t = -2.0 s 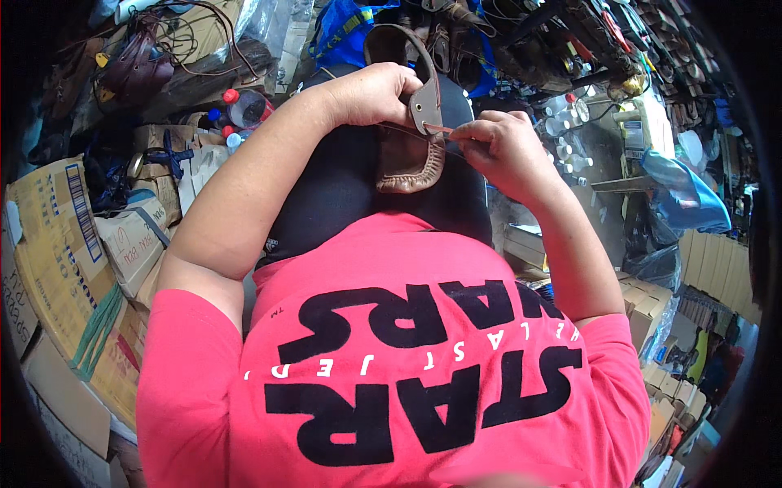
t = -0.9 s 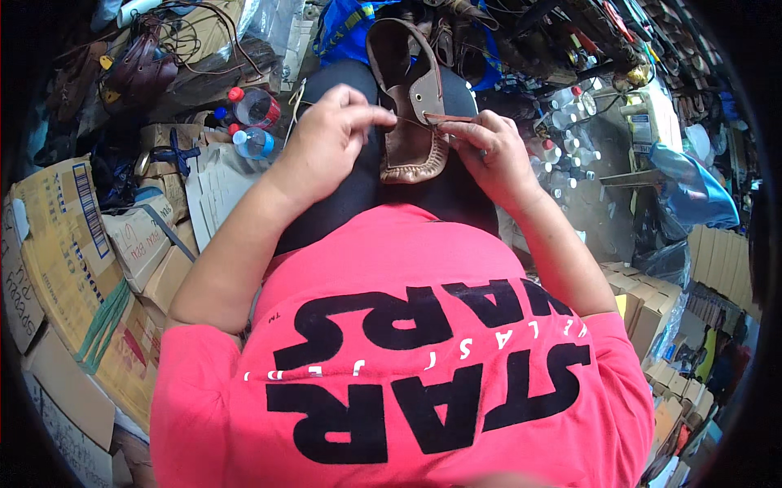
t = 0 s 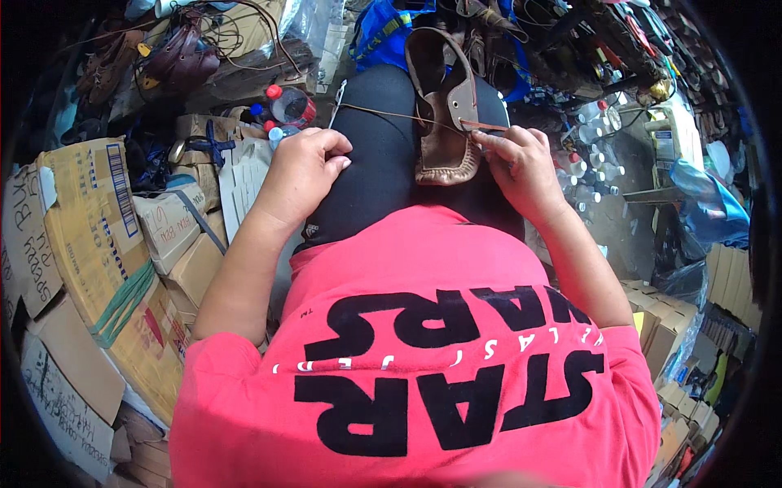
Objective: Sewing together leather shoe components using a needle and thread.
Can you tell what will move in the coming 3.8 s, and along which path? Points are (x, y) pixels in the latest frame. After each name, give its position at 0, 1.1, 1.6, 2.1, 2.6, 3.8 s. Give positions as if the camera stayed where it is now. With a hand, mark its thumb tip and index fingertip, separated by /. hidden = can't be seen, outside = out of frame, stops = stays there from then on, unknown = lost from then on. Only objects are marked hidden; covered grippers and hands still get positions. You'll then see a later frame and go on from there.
tan sewing thread with needles: (381, 113) (290, 96) (432, 127) (447, 131) (453, 134) (348, 104)
right hand: (493, 156)/(478, 138) (485, 149)/(475, 139) (492, 150)/(478, 138) (488, 134)/(475, 129) (488, 138)/(473, 132) (483, 142)/(472, 125)

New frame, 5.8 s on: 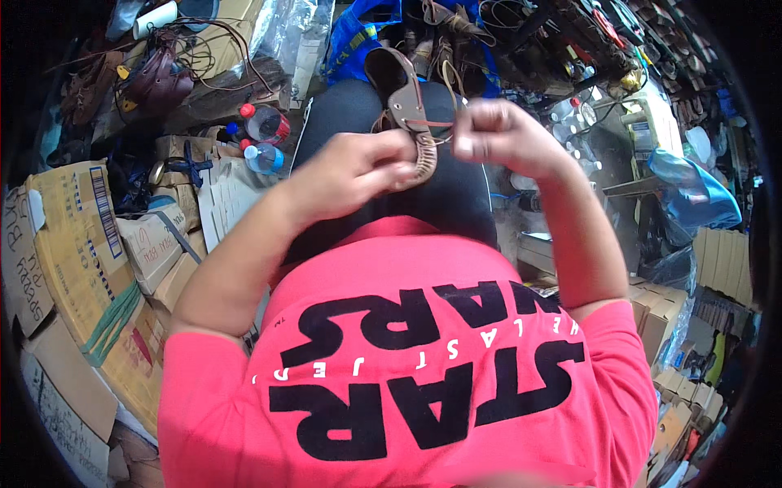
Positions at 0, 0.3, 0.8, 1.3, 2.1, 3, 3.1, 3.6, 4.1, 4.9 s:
brown leather moccasin shoe upper: (406, 115) (411, 124) (418, 123) (421, 131) (416, 122) (411, 118) (411, 118) (411, 118) (418, 121) (416, 126)
tan sewing thread with needles: (452, 88) (357, 132) (459, 140) (403, 149) (323, 97) (385, 118) (456, 140) (349, 117) (365, 69) (464, 156)
left hand: (393, 170)/(385, 172) (253, 144)/(248, 129) (419, 137)/(420, 109) (421, 142)/(434, 134) (408, 135)/(418, 126) (326, 63)/(334, 111) (327, 59)/(325, 111) (272, 70)/(286, 95) (426, 144)/(416, 117) (422, 153)/(416, 130)
right hand: (480, 130)/(475, 141) (547, 167)/(546, 161) (461, 135)/(453, 128) (459, 152)/(451, 143) (447, 154)/(446, 153) (503, 136)/(496, 142) (485, 146)/(488, 154) (510, 158)/(511, 159) (439, 163)/(451, 152) (476, 192)/(501, 197)

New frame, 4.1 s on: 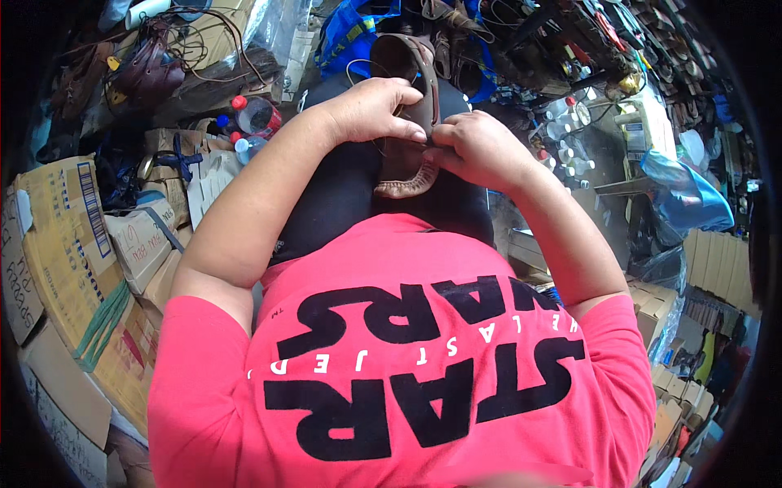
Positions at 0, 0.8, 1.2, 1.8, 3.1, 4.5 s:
tan sewing thread with needles: (357, 63) (457, 152) (447, 153) (456, 155) (380, 98) (310, 93)
left hand: (418, 140)/(408, 112) (414, 148)/(408, 125) (419, 141)/(414, 136) (425, 150)/(430, 129) (361, 79)/(379, 57) (388, 148)/(391, 141)
right hand: (431, 158)/(444, 148) (469, 187)/(494, 192) (471, 164)/(456, 150) (482, 157)/(462, 146) (459, 134)/(443, 106) (459, 134)/(455, 127)

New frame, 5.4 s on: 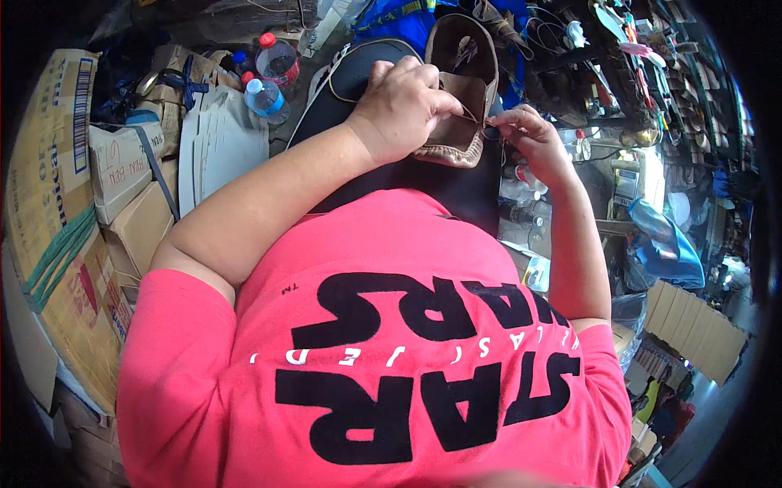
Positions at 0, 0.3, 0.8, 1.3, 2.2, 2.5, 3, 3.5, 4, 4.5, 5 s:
brown leather moccasin shoe upper: (462, 98) (462, 96) (466, 96) (466, 95) (449, 103) (451, 106) (446, 102) (448, 104) stops
tan sewing thread with needles: (354, 51) (351, 53) (351, 53) (353, 54) (372, 36) (377, 38) (440, 104) (377, 36) (383, 37) (478, 129) (482, 131)
left hand: (440, 115)/(457, 110) (441, 112)/(455, 109) (447, 112)/(458, 111) (450, 112)/(461, 113) (432, 105)/(439, 106) (425, 114)/(436, 110) (425, 100)/(431, 96) (438, 114)/(442, 98) (441, 114)/(445, 107) stops
right hand: (502, 130)/(492, 123) (502, 127)/(491, 123) (502, 128)/(493, 124) (502, 128)/(492, 123) (481, 132)/(468, 118) (478, 133)/(465, 118) (481, 130)/(466, 108) (473, 127)/(462, 107) (468, 124)/(471, 121) (492, 140)/(493, 137) (499, 142)/(506, 140)

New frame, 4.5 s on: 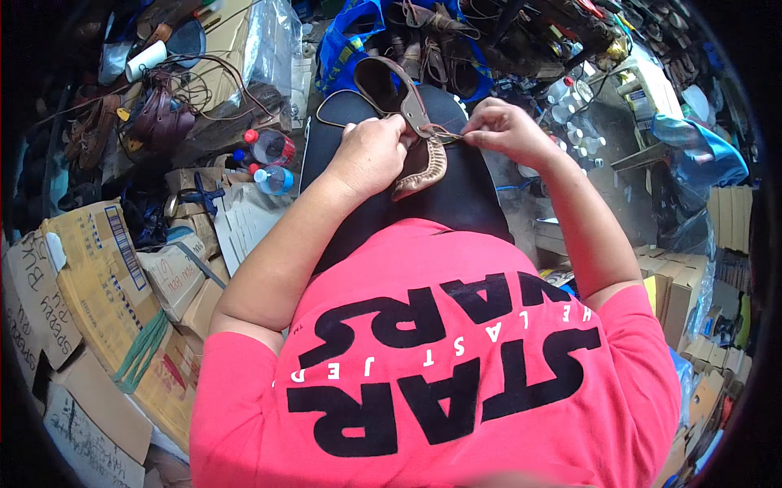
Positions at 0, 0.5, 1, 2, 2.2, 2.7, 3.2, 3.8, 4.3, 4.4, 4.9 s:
tan sewing thread with needles: (447, 135) (451, 135) (335, 96) (370, 159) (376, 139) (355, 150) (441, 126) (443, 126) (410, 137) (410, 136) (303, 114)
left hand: (401, 139)/(404, 135) (404, 141)/(409, 131) (401, 145)/(407, 139) (341, 176)/(351, 169) (326, 145)/(327, 153) (255, 192)/(251, 184) (420, 133)/(412, 100) (418, 136)/(422, 121) (420, 128)/(426, 116) (421, 129)/(427, 117) (418, 133)/(432, 126)
right hand: (466, 138)/(466, 135) (470, 137)/(476, 132) (447, 130)/(442, 127) (507, 111)/(505, 109) (547, 62)/(538, 63) (567, 153)/(565, 151) (459, 127)/(451, 123) (461, 126)/(451, 122) (457, 132)/(449, 127) (453, 133)/(446, 127) (462, 145)/(451, 131)

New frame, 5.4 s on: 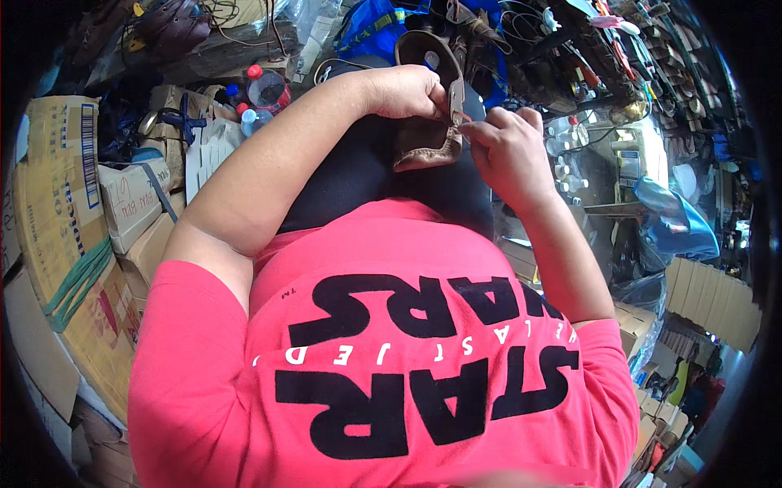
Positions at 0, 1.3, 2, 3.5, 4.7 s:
brown leather moccasin shoe upper: (437, 112) (431, 107) (420, 106) (430, 106) (426, 112)
tan sewing thread with needles: (332, 62) (470, 138) (390, 91) (447, 128) (400, 105)
left hand: (435, 123)/(445, 122) (413, 136)/(417, 119) (346, 23)/(328, 52) (428, 121)/(408, 94) (377, 95)/(394, 91)
right hand: (480, 140)/(467, 130) (486, 159)/(489, 168) (486, 181)/(494, 193) (467, 145)/(458, 131) (464, 128)/(418, 89)

